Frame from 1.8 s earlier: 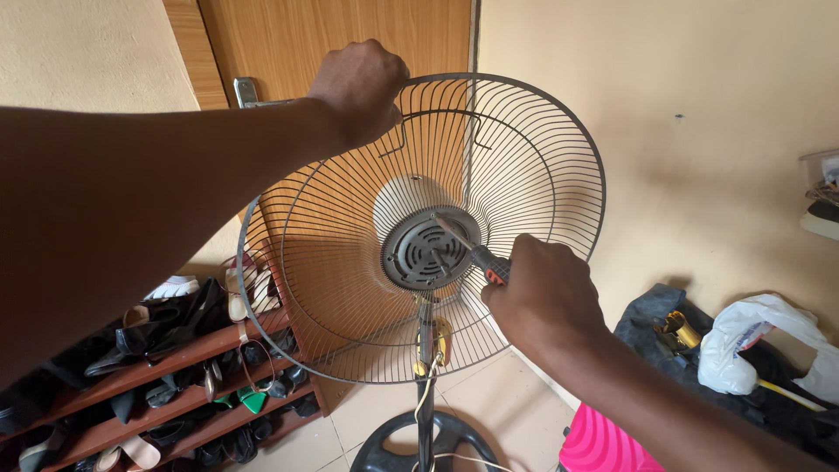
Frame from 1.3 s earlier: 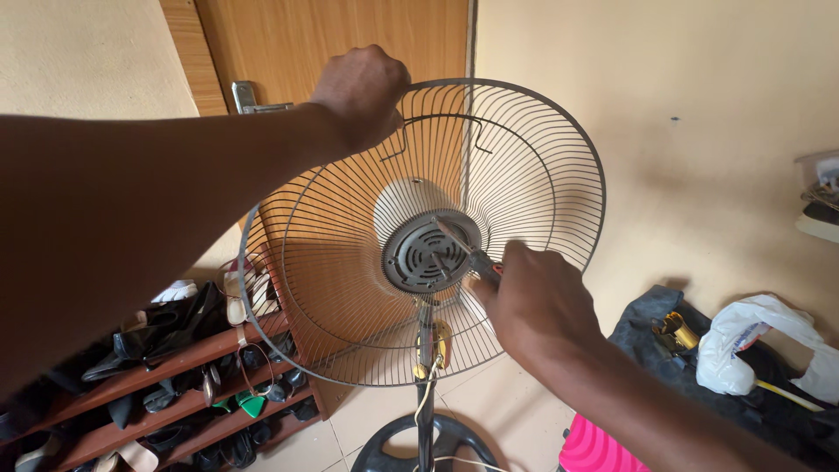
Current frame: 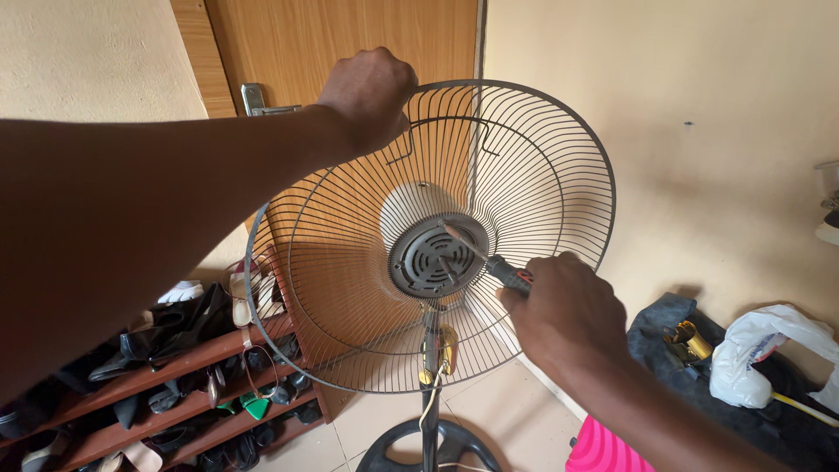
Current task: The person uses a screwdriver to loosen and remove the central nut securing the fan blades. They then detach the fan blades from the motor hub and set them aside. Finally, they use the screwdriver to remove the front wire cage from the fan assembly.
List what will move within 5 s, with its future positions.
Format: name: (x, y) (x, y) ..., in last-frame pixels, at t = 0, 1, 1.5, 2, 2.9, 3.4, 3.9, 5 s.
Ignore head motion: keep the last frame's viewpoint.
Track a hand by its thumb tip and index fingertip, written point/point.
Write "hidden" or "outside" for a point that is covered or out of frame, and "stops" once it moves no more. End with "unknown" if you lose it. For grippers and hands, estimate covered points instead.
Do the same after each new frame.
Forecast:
right hand: (500, 293)/(532, 289) (499, 290)/(526, 305) (510, 299)/(538, 291) (499, 319)/(523, 278) (505, 293)/(524, 263) (499, 284)/(527, 291) (504, 280)/(534, 294) (505, 279)/(536, 302)

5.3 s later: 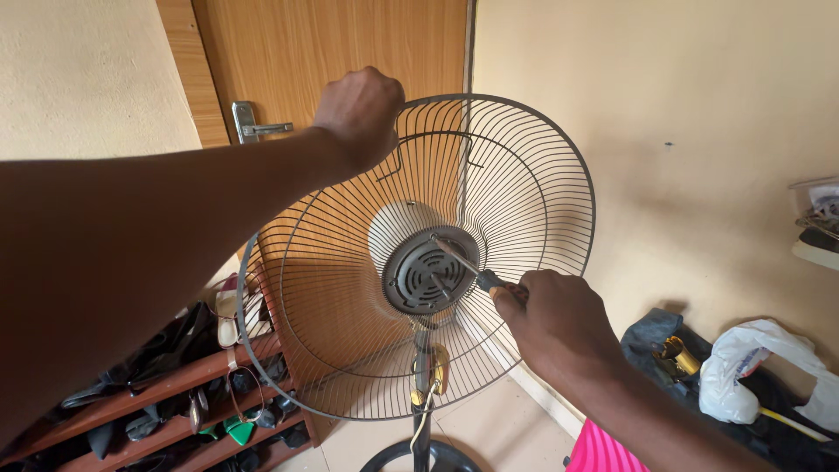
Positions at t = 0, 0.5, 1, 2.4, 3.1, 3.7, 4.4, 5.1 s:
right hand: (495, 293)/(525, 314) (504, 325)/(529, 280) (481, 318)/(520, 282) (490, 306)/(523, 296) (492, 315)/(522, 295) (501, 323)/(527, 303) (487, 308)/(523, 296) (493, 287)/(528, 308)

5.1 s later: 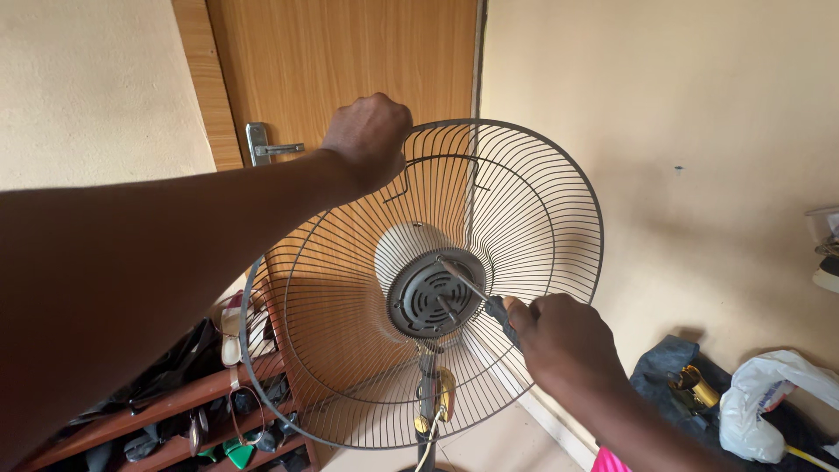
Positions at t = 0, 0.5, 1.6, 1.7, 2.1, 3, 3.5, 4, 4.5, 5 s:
black and orange screwdriver: (492, 304) (484, 293) (491, 283) (490, 284) (488, 302) (488, 288) (485, 300) (487, 296) (492, 294) (498, 287)
right hand: (500, 309)/(535, 331) (491, 318)/(527, 325) (518, 308)/(534, 277) (507, 311)/(538, 298) (498, 344)/(529, 299) (507, 314)/(533, 310) (509, 334)/(522, 300) (483, 322)/(521, 302) (498, 308)/(534, 305) (513, 307)/(547, 317)

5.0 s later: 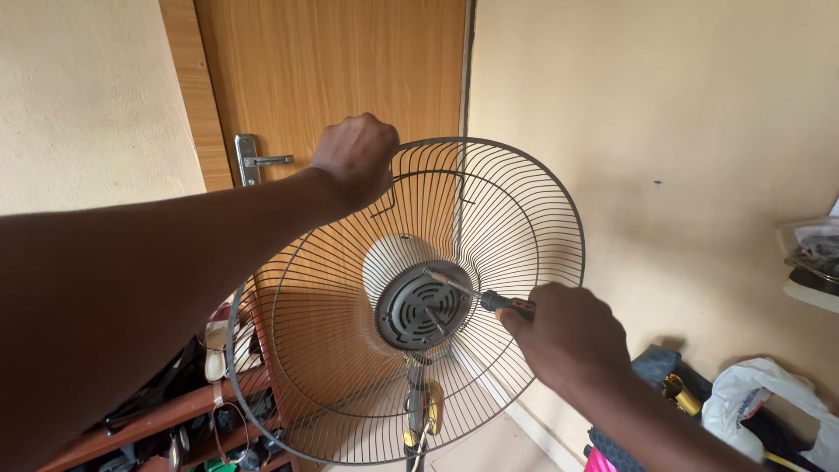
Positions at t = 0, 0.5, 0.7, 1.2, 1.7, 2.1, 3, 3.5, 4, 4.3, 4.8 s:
black and orange screwdriver: (488, 300) (484, 305) (481, 316) (480, 304) (481, 309) (480, 307) (477, 300) (480, 308) (487, 321) (472, 316) (468, 318)
left hand: (371, 164)/(375, 163) (373, 165)/(376, 164) (371, 165)/(373, 166) (374, 167)/(376, 165) (372, 166)/(375, 165) (371, 165)/(375, 166) (370, 167)/(372, 166) (371, 171)/(376, 167) (375, 177)/(374, 168) (375, 181)/(369, 164) (360, 168)/(363, 169)
right hand: (502, 321)/(536, 330) (499, 327)/(536, 335) (480, 343)/(516, 328) (483, 322)/(516, 316) (488, 322)/(521, 339) (491, 339)/(519, 321) (480, 320)/(510, 315) (489, 333)/(514, 328) (488, 301)/(490, 324) (477, 348)/(488, 334) (473, 338)/(491, 322)

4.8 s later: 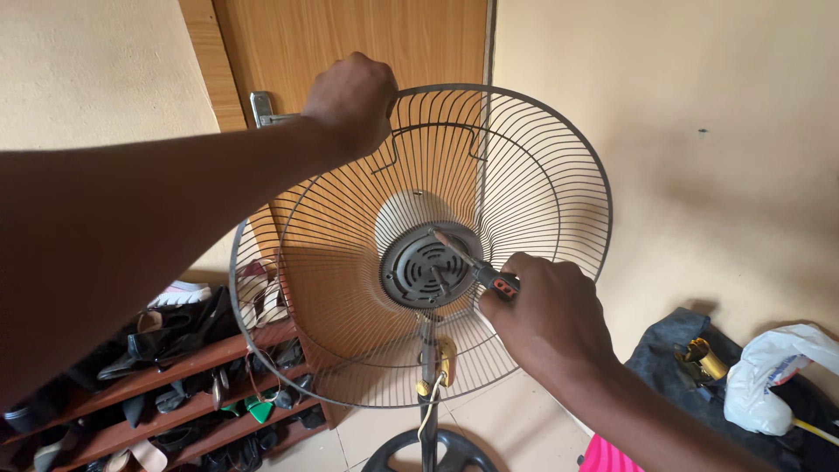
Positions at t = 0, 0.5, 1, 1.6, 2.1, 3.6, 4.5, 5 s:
black and orange screwdriver: (484, 273) (485, 279) (483, 267) (498, 277) (485, 272) (496, 256) (494, 269) (492, 297)
round wire fan cage: (425, 249) (427, 248) (426, 244) (426, 246) (425, 249) (427, 228) (413, 237) (413, 236)
left hand: (372, 112)/(376, 113) (367, 108)/(374, 107) (372, 106)/(378, 107) (375, 110)/(383, 105) (379, 117)/(385, 111) (458, 258)/(460, 299) (430, 272)/(438, 275) (433, 270)/(442, 272)
right hand: (488, 293)/(508, 277) (483, 301)/(511, 291) (484, 291)/(510, 279) (504, 267)/(501, 281) (497, 302)/(510, 273) (507, 284)/(522, 266) (493, 291)/(522, 291) (486, 280)/(486, 291)

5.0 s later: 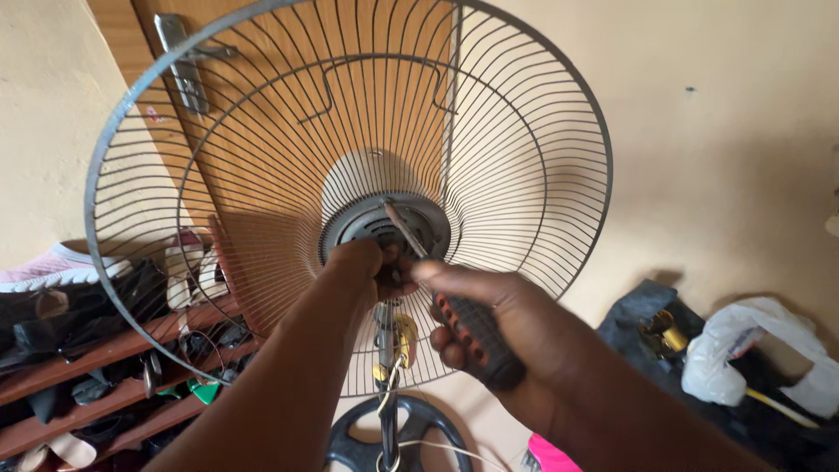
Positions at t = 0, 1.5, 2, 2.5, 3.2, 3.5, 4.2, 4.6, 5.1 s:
black and orange screwdriver: (448, 302) (444, 275) (441, 265) (448, 275) (460, 275) (458, 274) (441, 294) (450, 299) (464, 306)
round wire fan cage: (364, 206) (379, 212) (371, 204) (377, 207) (391, 212) (398, 207) (397, 202) (406, 203) (387, 225)
left hand: (389, 246)/(399, 249) (407, 200)/(431, 210) (401, 197)/(413, 201) (354, 216)/(364, 223) (388, 214)/(330, 205) (388, 208)/(345, 208) (351, 176)/(335, 173) (346, 128)/(351, 134) (428, 50)/(439, 92)
right hand: (441, 281)/(443, 290) (449, 321)/(473, 305) (435, 330)/(473, 269) (450, 312)/(488, 334) (460, 312)/(499, 337) (463, 315)/(500, 344) (417, 351)/(459, 336) (431, 332)/(450, 346) (456, 354)/(484, 331)

